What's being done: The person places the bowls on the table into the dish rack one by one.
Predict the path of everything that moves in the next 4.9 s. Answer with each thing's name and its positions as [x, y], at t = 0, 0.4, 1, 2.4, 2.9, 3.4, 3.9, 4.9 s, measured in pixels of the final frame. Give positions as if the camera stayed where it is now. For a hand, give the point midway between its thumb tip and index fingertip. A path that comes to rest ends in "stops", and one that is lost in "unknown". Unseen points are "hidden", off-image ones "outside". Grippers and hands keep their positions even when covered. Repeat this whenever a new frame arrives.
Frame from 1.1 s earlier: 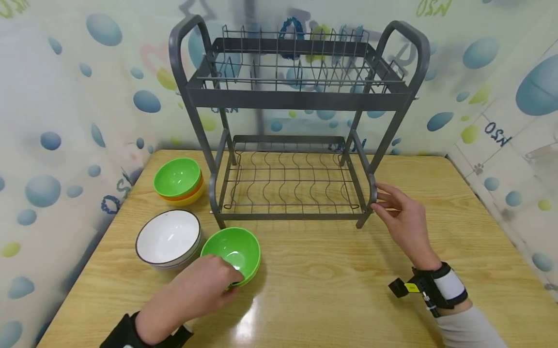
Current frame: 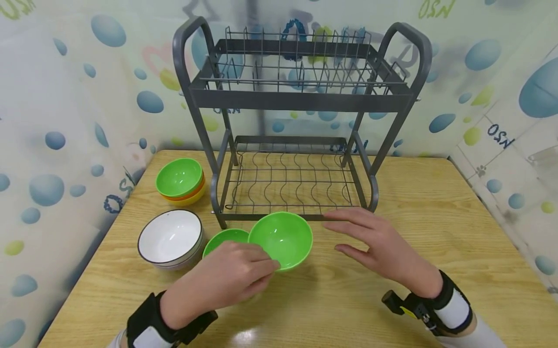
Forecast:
green plastic bowl: [281, 241] [292, 240] [301, 216] [315, 130] [324, 140] [328, 144] [333, 148] [330, 150]
left hand: [269, 274] [282, 268] [262, 222] [196, 113] [200, 116] stops
right hand: [324, 236] [309, 259] [317, 233] [322, 121] [331, 130] [335, 143] [340, 148] [334, 145]

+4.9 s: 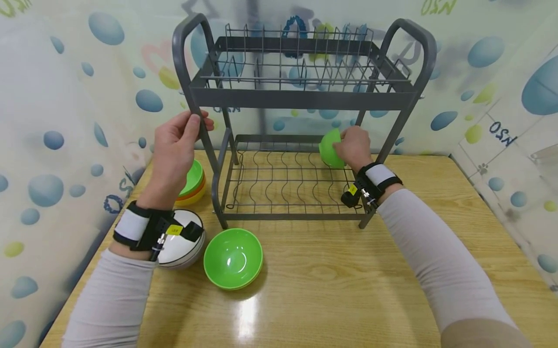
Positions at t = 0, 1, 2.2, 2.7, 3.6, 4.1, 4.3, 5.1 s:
green plastic bowl: [233, 258] [233, 258] [233, 258] [233, 258] [238, 255] [238, 255] [238, 255] [243, 248]
left hand: [200, 116] [200, 115] [197, 138] [236, 256] [234, 292] [234, 294] [234, 293] [234, 281]
right hand: [336, 144] [333, 151] [337, 219] stops

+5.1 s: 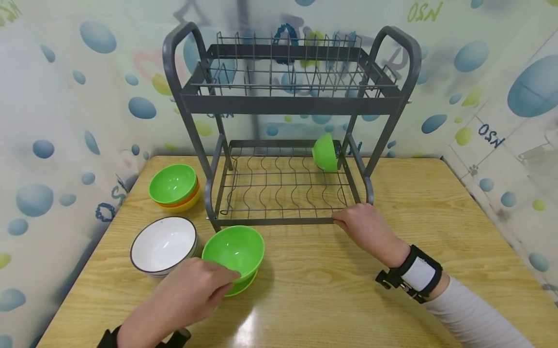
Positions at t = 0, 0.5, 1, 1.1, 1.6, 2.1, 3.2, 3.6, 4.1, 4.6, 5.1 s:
green plastic bowl: [234, 253] [259, 247] [276, 244] [278, 244] [281, 247] [284, 235] [279, 149] [282, 136] [295, 141] [296, 148] [298, 152]
left hand: [225, 288] [251, 280] [262, 276] [264, 276] [265, 275] [267, 254] [185, 121] [195, 128] stops
right hand: [330, 223] [330, 225] [309, 238] [305, 246] [302, 259] [304, 249] [291, 153] [292, 130] [302, 134] [302, 142] [302, 145]

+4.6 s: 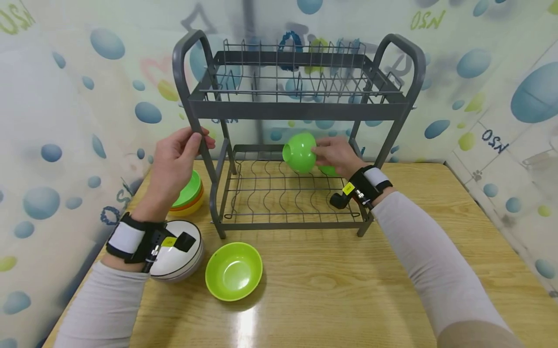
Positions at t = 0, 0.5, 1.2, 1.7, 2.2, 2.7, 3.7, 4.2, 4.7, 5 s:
left hand: [200, 134] [201, 134] [201, 135] [200, 135] [201, 135] [200, 135] [200, 135] [202, 139] [212, 208] [236, 283]
right hand: [306, 146] [306, 149] [303, 150] [300, 151] [305, 155] [297, 156] [316, 205] [328, 226] stops

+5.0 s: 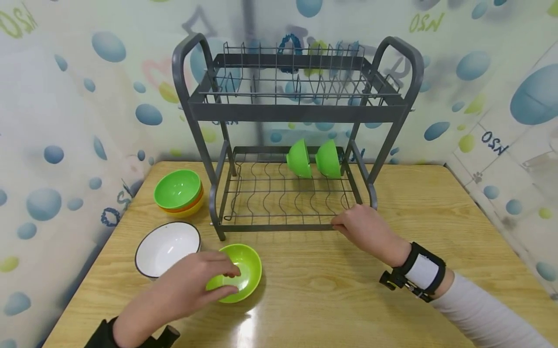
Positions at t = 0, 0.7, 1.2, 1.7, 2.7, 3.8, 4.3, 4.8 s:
lime yellow plastic bowl: [237, 272] [234, 270] [244, 265] [261, 258] [274, 248] [268, 152] stops
left hand: [234, 284] [231, 306] [233, 296] [250, 290] [261, 278] [261, 228] [253, 226] [253, 225]

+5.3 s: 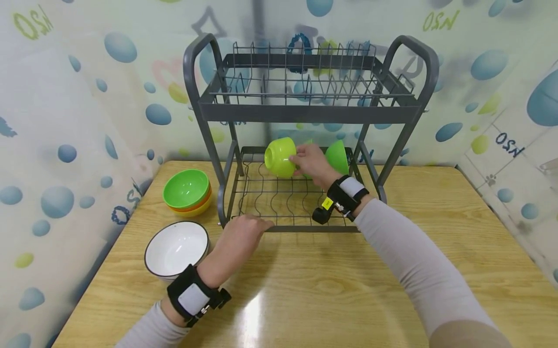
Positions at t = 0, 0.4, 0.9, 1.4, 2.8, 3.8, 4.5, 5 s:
left hand: [263, 226] [263, 226] [264, 226] [263, 226] [264, 227] [265, 226] [234, 213] [188, 201]
right hand: [284, 155] [284, 156] [280, 157] [278, 157] [287, 171] [311, 231] stops

